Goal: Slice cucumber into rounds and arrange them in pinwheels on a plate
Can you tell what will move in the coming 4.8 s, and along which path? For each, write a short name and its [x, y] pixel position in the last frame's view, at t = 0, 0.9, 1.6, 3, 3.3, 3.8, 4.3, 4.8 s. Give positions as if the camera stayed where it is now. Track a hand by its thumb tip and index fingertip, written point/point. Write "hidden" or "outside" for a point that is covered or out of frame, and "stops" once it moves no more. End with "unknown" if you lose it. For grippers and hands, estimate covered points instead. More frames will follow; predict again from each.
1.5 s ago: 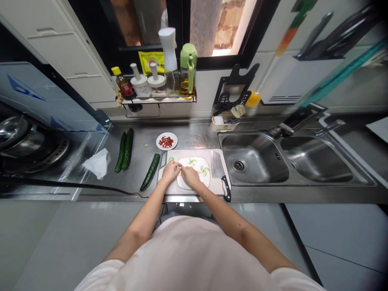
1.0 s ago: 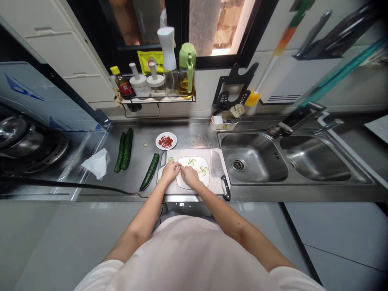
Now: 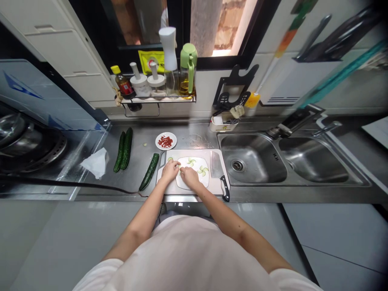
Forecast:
thin cucumber slice: [170, 160] [170, 160] [171, 160] [187, 165] [184, 160] [184, 161] [182, 162] [180, 167]
left hand: [177, 167]/[180, 164] [169, 162]/[168, 158] [171, 160]/[171, 158] [184, 159]/[187, 159] [185, 163]/[185, 156] [186, 163]/[183, 159] [182, 165]/[180, 161] [179, 169]/[178, 166]
right hand: [183, 172]/[181, 171] [202, 177]/[200, 176] [200, 179]/[198, 178] [188, 158]/[188, 162] [188, 160]/[188, 163] [186, 163]/[188, 164] [185, 163]/[186, 163] [184, 164]/[183, 165]

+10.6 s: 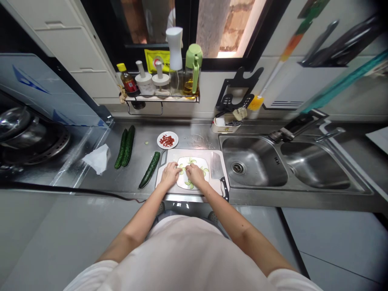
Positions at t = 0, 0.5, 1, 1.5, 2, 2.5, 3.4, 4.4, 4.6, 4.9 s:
small red chili piece: hidden hidden hidden hidden hidden [164, 144] [189, 149] [194, 159] stops
left hand: [177, 172]/[182, 171] [174, 169]/[179, 166] [168, 157]/[169, 153] [160, 144]/[161, 143] [164, 145]/[163, 145] [163, 144]/[162, 144] [188, 151]/[188, 152] [187, 159]/[186, 158] [188, 160]/[187, 160] [190, 160]/[189, 160]
right hand: [187, 170]/[186, 170] [187, 169]/[186, 169] [201, 174]/[199, 174] [203, 174]/[200, 174] [203, 172]/[200, 172] [203, 171]/[200, 172] [195, 152]/[193, 153] [196, 160]/[195, 162] stops

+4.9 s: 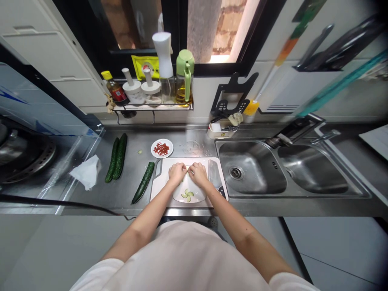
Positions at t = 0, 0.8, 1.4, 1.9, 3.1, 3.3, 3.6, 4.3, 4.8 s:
small red chili piece: hidden hidden hidden hidden hidden hidden [158, 151] [166, 154] [184, 163]
left hand: [186, 169]/[185, 169] [186, 169]/[186, 170] [186, 169]/[186, 170] [184, 169]/[185, 169] [157, 153]/[158, 152] [157, 153]/[158, 152] [158, 153]/[159, 153] [167, 154]/[167, 155] [185, 163]/[182, 160]
right hand: [189, 170]/[189, 172] [190, 170]/[190, 170] [190, 169]/[190, 171] [191, 169]/[190, 170] [196, 183]/[195, 185] [197, 183]/[196, 185] [198, 183]/[197, 185] [197, 181]/[195, 184] [190, 165]/[188, 165]

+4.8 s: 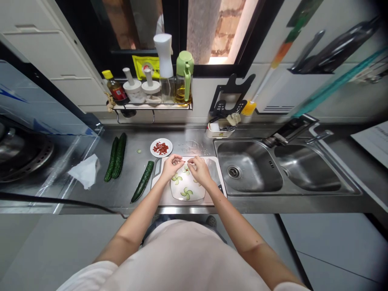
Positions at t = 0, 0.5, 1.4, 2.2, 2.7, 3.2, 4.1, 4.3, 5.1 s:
small red chili piece: [184, 162] [188, 166] [197, 178] [198, 178] [199, 177] [199, 177] hidden hidden hidden
left hand: [184, 162]/[181, 159] [189, 165]/[187, 162] [194, 180]/[195, 178] [197, 179]/[198, 178] [197, 179]/[198, 177] [197, 178]/[198, 177] [169, 156]/[169, 155] [161, 154]/[163, 152] [163, 153]/[163, 154]
right hand: [189, 164]/[187, 164] [191, 166]/[190, 166] [201, 179]/[200, 181] [201, 180]/[200, 181] [201, 179]/[201, 180] [201, 178]/[200, 179] [188, 181]/[186, 182] [188, 180]/[187, 182] [191, 181]/[189, 184]

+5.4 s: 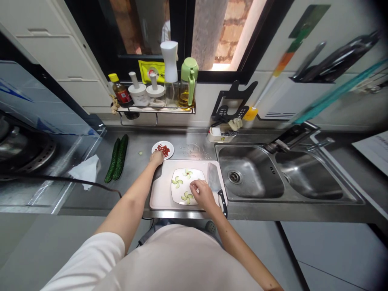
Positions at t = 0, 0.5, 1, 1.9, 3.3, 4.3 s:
small red chili piece: [162, 154] [178, 157] [181, 167] [185, 173] [186, 193] [186, 196]
left hand: [164, 155]/[163, 156] [180, 156]/[176, 157] [182, 163]/[178, 163] [187, 172]/[184, 170] [183, 193]/[183, 192] [185, 194]/[185, 194]
right hand: [192, 185]/[191, 188] [194, 180]/[192, 182] [192, 171]/[190, 172] [187, 175]/[187, 177] [189, 195]/[189, 197] [189, 195]/[189, 198]

